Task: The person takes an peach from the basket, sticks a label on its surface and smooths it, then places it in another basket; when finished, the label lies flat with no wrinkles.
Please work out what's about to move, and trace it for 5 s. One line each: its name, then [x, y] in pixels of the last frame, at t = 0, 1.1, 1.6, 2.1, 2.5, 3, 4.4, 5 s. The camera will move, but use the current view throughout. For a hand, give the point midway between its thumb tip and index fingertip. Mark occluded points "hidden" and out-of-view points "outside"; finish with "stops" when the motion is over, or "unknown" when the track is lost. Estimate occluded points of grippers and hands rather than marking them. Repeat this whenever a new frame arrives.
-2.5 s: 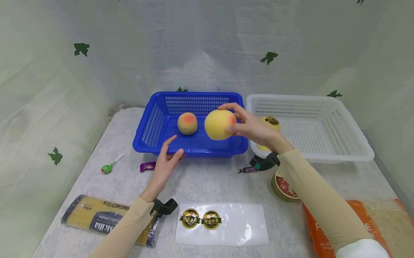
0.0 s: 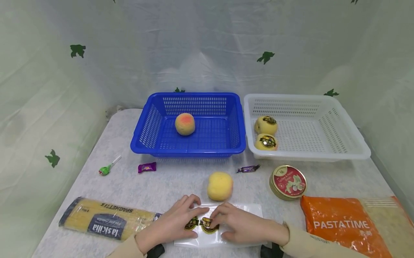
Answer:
round gold and black label: [209, 224] [221, 184] [223, 183] [223, 184] [221, 184] [221, 184] stops
left hand: [198, 222] [213, 185] [213, 184] [211, 183] [210, 180] [211, 179] [215, 177] [216, 182]
right hand: [210, 230] [216, 181] [213, 183] [220, 180] [215, 176] [217, 173] [222, 175] [222, 173]

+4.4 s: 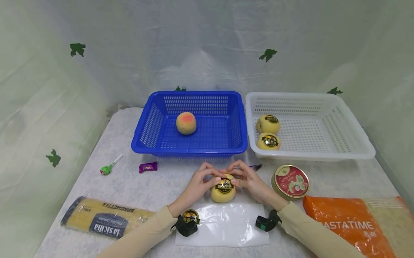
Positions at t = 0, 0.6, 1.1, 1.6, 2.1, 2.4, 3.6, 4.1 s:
yellow peach: [223, 188] [224, 189] [223, 189] [223, 191] [223, 191] [223, 191] [295, 129] [295, 143]
round gold and black label: [224, 186] [226, 186] [223, 186] [225, 188] [224, 187] [223, 188] [298, 123] [300, 138]
left hand: [216, 177] [218, 182] [220, 187] [215, 181] [220, 184] [222, 188] [297, 126] [297, 141]
right hand: [224, 175] [224, 173] [222, 179] [223, 175] [230, 173] [266, 163] [324, 154] [325, 154]

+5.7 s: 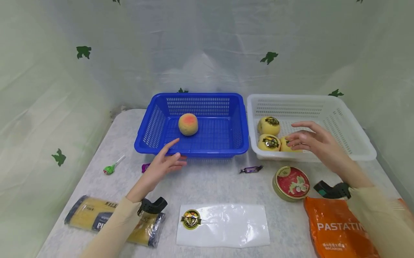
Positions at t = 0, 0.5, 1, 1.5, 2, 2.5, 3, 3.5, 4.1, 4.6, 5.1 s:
yellow peach: [188, 124] [188, 124] [188, 124] [188, 126] [194, 119] [202, 109] [219, 160] [220, 183] stops
left hand: [173, 147] [172, 144] [172, 145] [172, 145] [172, 145] [173, 146] [173, 146] [173, 145] [179, 163] [185, 219] [186, 219]
right hand: [288, 132] [214, 111] [179, 111] [177, 124] [185, 114] [196, 105] [214, 156] [215, 181] [216, 180] [197, 218] [193, 232]

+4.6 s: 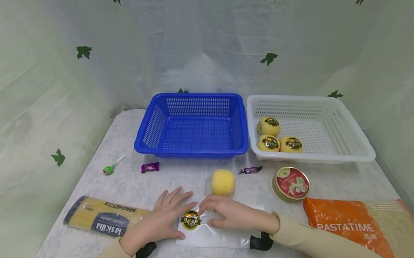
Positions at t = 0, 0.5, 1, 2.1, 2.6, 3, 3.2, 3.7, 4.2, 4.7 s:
round gold and black label: [190, 220] [187, 223] [199, 220] [222, 180] stops
left hand: [185, 220] [185, 220] [187, 220] [217, 177] [216, 173] [215, 179] [215, 179] [215, 174] stops
right hand: [197, 218] [193, 233] [197, 215] [219, 176] [219, 182] [221, 179] [223, 178] [221, 176] [221, 173] [218, 170]

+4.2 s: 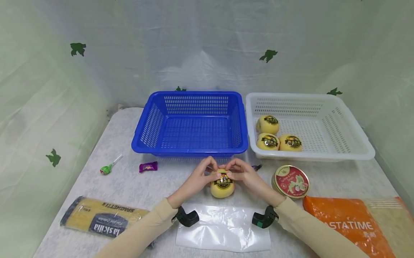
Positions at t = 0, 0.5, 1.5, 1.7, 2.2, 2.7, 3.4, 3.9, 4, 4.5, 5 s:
yellow peach: [222, 184] [222, 184] [222, 185] [221, 184] [221, 185] [220, 185] [221, 186] [222, 186] [222, 186] [222, 186] [236, 172]
round gold and black label: [223, 181] [222, 181] [223, 181] [222, 181] [222, 181] [221, 181] [223, 182] [223, 183] [223, 183] [223, 182] [235, 169]
left hand: [213, 172] [211, 172] [211, 171] [214, 173] [214, 180] [213, 180] [212, 176] [213, 174] [213, 174] [222, 182] [235, 171]
right hand: [220, 172] [217, 170] [220, 171] [220, 175] [221, 176] [221, 178] [220, 174] [217, 171] [217, 171] [229, 173] [297, 156]

